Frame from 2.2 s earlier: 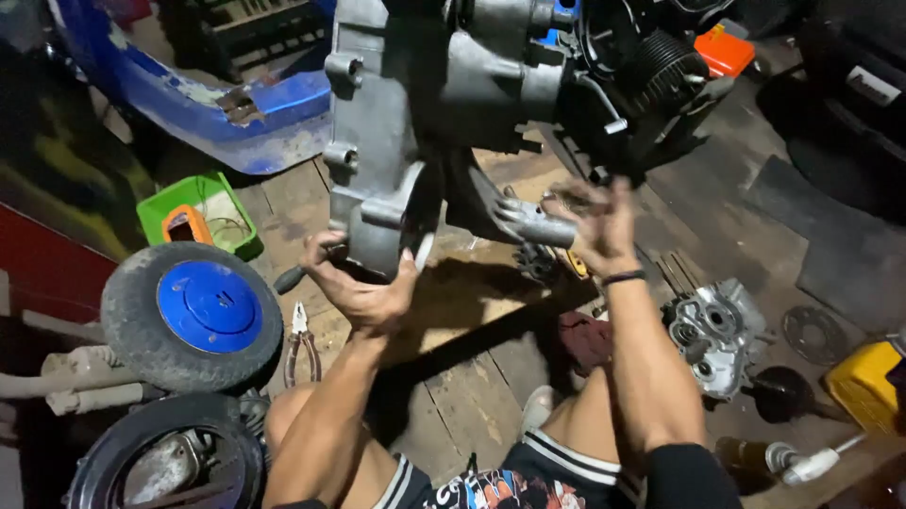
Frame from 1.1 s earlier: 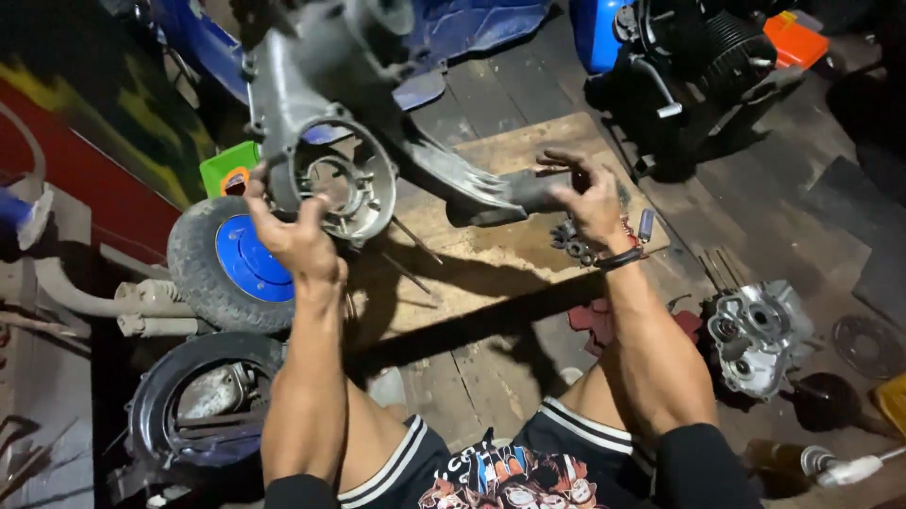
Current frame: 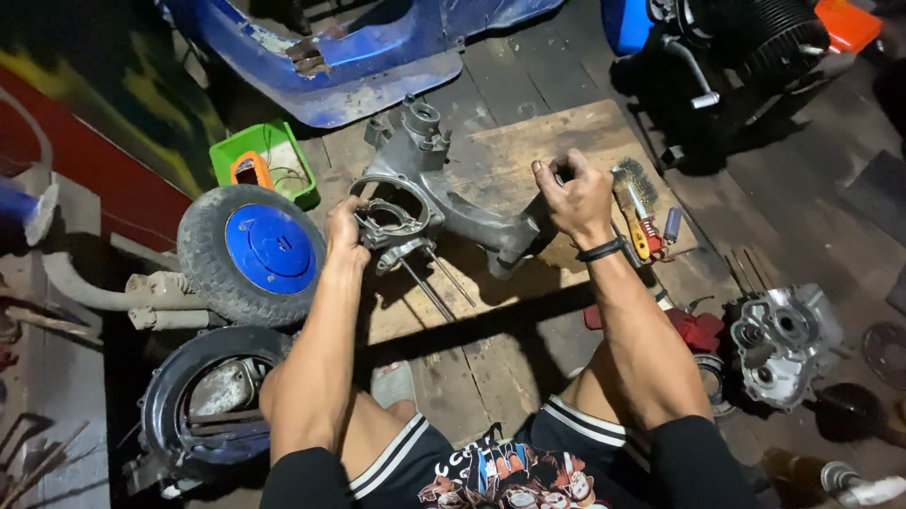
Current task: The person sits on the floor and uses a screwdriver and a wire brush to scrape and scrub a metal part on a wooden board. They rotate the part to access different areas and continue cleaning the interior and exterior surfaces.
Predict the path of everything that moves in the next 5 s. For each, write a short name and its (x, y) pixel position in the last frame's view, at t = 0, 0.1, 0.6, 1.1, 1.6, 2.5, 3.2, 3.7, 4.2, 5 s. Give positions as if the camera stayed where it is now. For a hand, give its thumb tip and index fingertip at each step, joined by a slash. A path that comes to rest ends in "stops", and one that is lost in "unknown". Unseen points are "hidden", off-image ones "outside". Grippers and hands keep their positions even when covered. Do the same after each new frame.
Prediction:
grey metal crankcase half with tubular arm: (432, 205) (433, 205) (442, 202) (436, 207) (435, 207) (435, 210) (439, 218) (446, 213) (447, 217) (433, 214)
left hand: (369, 201)/(366, 202) (373, 201)/(370, 202) (385, 197)/(382, 200) (376, 200)/(375, 209) (378, 203)/(374, 210) (378, 217)/(375, 219) (378, 220)/(366, 223) (419, 245)/(399, 221) (480, 304)/(461, 248) (452, 325)/(460, 319)
right hand: (540, 169)/(551, 176) (544, 167)/(553, 176) (546, 171)/(556, 182) (536, 182)/(548, 189) (529, 184)/(542, 193) (524, 202)/(539, 206) (524, 212)/(539, 214) (555, 203)/(556, 206) (544, 231)/(551, 205) (502, 196)/(500, 180)

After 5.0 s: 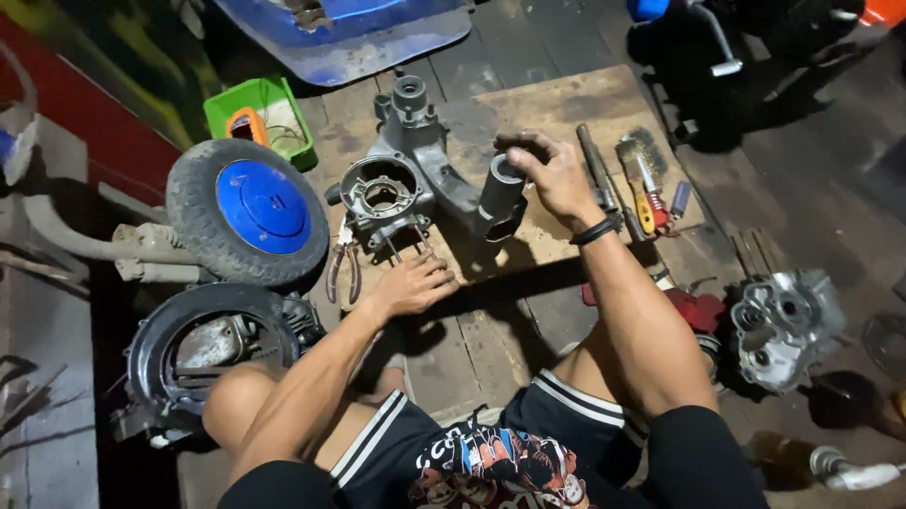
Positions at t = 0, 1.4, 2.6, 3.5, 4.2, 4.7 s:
grey metal crankcase half with tubular arm: (428, 173) (440, 103) (447, 104) (478, 148) (462, 145) (421, 109)
left hand: (444, 290)/(453, 286) (445, 170)/(440, 164) (439, 142)/(428, 147) (471, 144)/(435, 159) (448, 156)/(436, 129) (407, 114)/(378, 92)
right hand: (500, 153)/(500, 137) (497, 126)/(515, 98) (517, 140)/(538, 116) (571, 169)/(592, 175) (578, 172)/(602, 177) (514, 144)/(532, 139)

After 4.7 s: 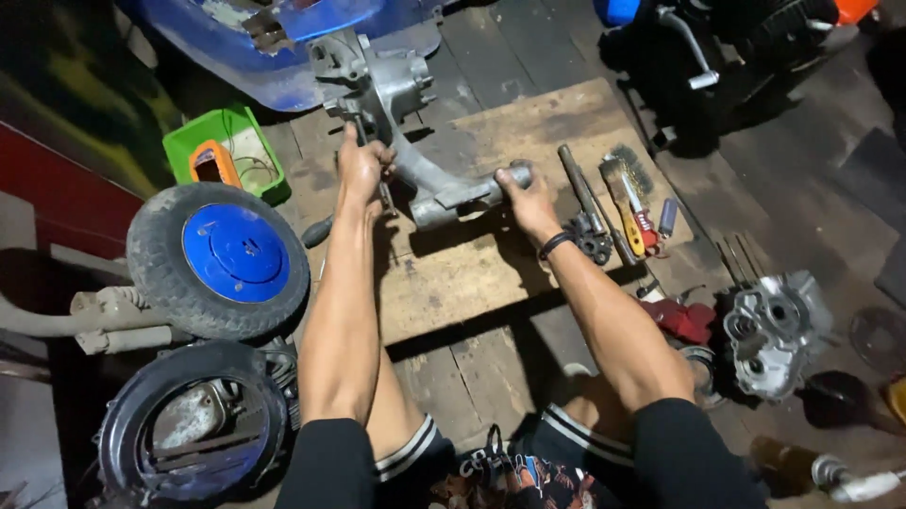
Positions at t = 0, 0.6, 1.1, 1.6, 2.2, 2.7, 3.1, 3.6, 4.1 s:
grey metal crankcase half with tubular arm: (401, 144) (386, 149) (391, 150) (387, 151) (386, 155) (382, 154) (380, 155) (375, 164) (374, 163)
long thin screwdriver: (610, 233) (610, 233) (609, 213) (608, 193) (477, 257) (462, 247) (460, 243) (463, 248) (467, 257)
left hand: (386, 152)/(353, 129) (382, 165)/(351, 144) (391, 155)/(365, 137) (384, 163)/(363, 139) (382, 169)/(361, 144) (377, 173)/(373, 164) (375, 178)/(357, 150) (365, 200)/(344, 166) (361, 192)/(352, 171)
right hand: (500, 175)/(517, 167) (474, 191)/(491, 188) (618, 209)/(623, 216) (614, 200)/(623, 177) (503, 281)/(485, 262) (481, 265)/(472, 257) (477, 264)/(466, 246) (473, 261)/(467, 251) (488, 280)/(476, 264)

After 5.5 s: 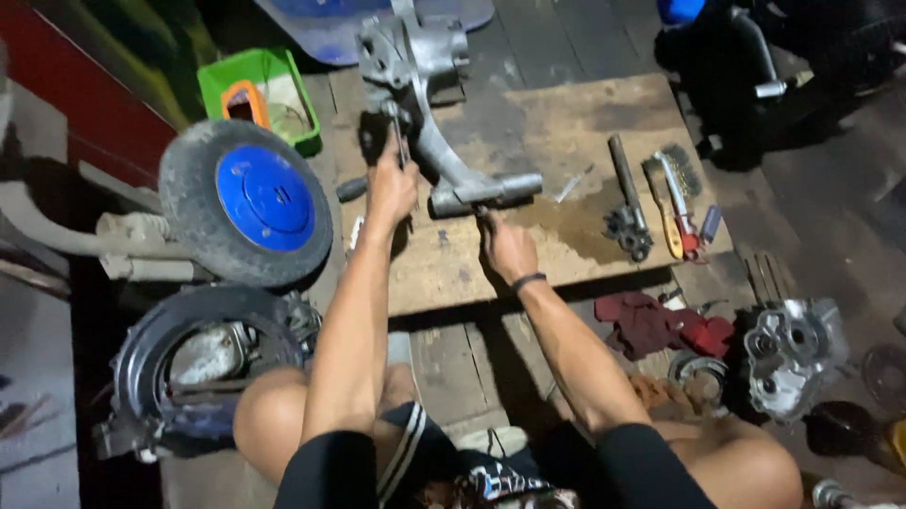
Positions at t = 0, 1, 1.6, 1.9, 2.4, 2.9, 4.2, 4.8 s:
long thin screwdriver: (486, 216) (499, 223) (494, 215) (485, 221) (474, 212) (485, 236) (490, 233) (484, 215)
right hand: (485, 230)/(487, 219) (505, 254)/(507, 232) (504, 238)/(491, 217) (496, 244)/(492, 228) (473, 219)/(471, 209) (487, 256)/(493, 245) (497, 256)/(500, 236) (485, 233)/(482, 214)

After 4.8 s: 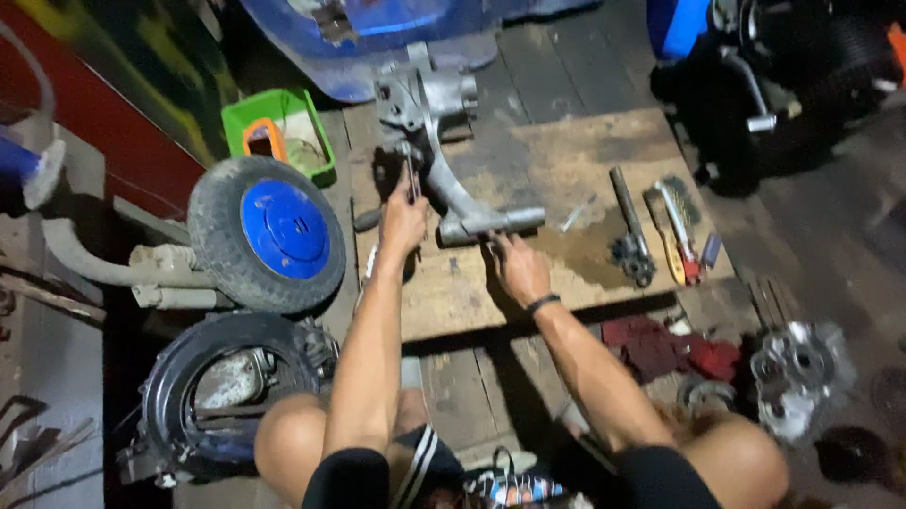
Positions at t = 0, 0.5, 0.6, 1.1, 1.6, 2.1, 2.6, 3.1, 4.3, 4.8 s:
long thin screwdriver: (494, 240) (489, 251) (498, 254) (496, 253) (492, 248) (519, 258) (517, 267) (512, 271) (520, 263) (520, 269)
left hand: (423, 200)/(417, 175) (427, 203)/(418, 172) (424, 200)/(417, 173) (422, 201)/(412, 173) (423, 203)/(409, 167) (425, 203)/(410, 165) (425, 201)/(410, 165) (429, 197)/(417, 161) (442, 183)/(432, 157) (442, 182)/(430, 151)
right hand: (495, 257)/(492, 239) (490, 264)/(494, 256) (504, 269)/(507, 262) (501, 268)/(504, 262) (496, 262)/(500, 253) (530, 287)/(534, 283) (532, 295)/(534, 291) (530, 297)/(532, 294) (535, 291)/(540, 284) (534, 307)/(534, 292)

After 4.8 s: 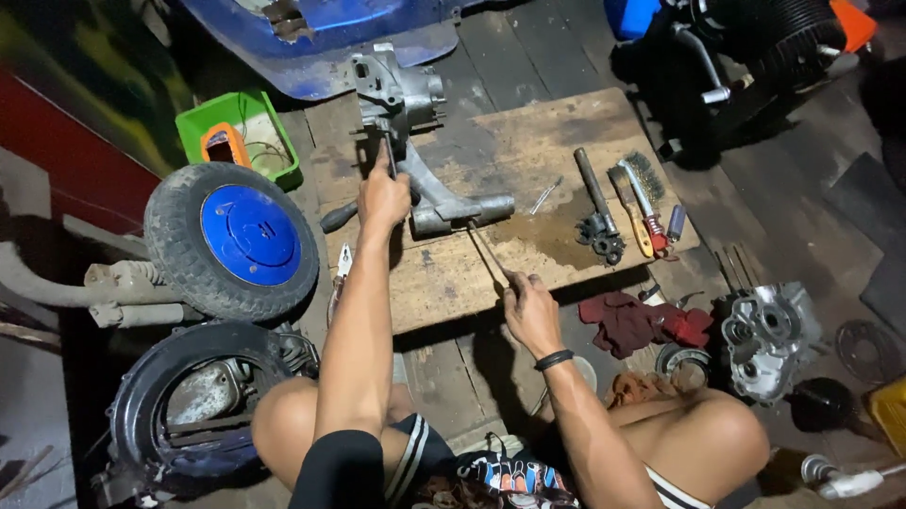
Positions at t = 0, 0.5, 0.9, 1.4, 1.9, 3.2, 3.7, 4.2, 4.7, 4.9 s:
long thin screwdriver: (491, 256) (494, 255) (481, 261) (485, 259) (483, 259) (489, 255) (468, 245) (476, 239) (577, 212) (577, 212)
left hand: (404, 175)/(390, 144) (405, 179)/(389, 144) (402, 175)/(387, 142) (403, 176)/(388, 143) (405, 176)/(390, 143) (403, 176)/(388, 145) (402, 177)/(390, 146) (400, 175)/(383, 143) (395, 174)/(389, 137) (408, 182)/(409, 162)
right hand: (507, 293)/(507, 278) (512, 291)/(508, 278) (499, 295)/(497, 283) (507, 289)/(505, 278) (503, 289)/(500, 277) (508, 284)/(508, 274) (470, 256)/(474, 248) (486, 258)/(486, 248) (588, 227)/(595, 219) (599, 234)/(598, 221)

